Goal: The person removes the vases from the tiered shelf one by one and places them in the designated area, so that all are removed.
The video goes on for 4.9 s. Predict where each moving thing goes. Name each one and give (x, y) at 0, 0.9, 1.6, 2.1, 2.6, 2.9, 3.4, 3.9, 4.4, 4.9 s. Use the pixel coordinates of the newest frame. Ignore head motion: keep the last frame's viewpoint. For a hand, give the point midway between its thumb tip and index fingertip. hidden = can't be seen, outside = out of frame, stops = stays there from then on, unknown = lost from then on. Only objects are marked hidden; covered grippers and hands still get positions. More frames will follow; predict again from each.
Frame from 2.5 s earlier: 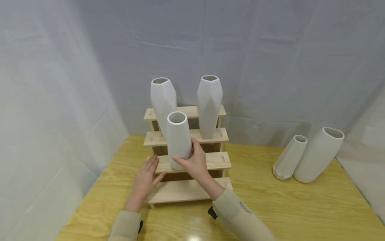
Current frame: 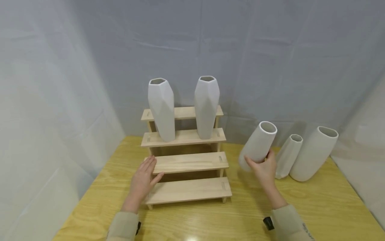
right hand: (248, 151) (251, 156) (254, 156) (254, 155) (255, 155) (255, 155) (255, 154) (258, 155) (259, 156) (254, 155)

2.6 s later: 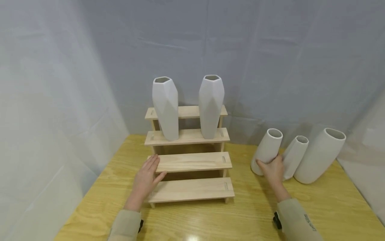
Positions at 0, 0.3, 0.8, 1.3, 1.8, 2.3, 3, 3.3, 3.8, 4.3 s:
right hand: (258, 156) (258, 155) (259, 155) (261, 156) (263, 157) (258, 156) (248, 152) (244, 149) (236, 144) (228, 138)

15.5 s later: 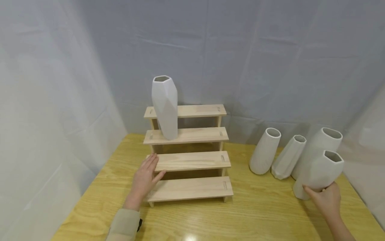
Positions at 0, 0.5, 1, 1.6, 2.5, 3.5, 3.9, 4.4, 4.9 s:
right hand: (302, 182) (302, 181) (310, 177) (320, 177) (306, 179) (256, 160) (239, 152) (214, 145) (195, 136)

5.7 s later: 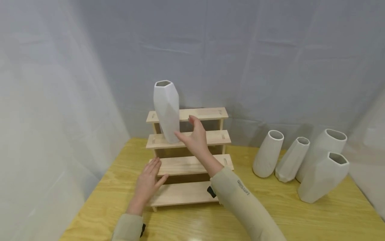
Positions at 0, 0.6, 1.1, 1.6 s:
right hand: (178, 124) (166, 118) (166, 117) (168, 119)

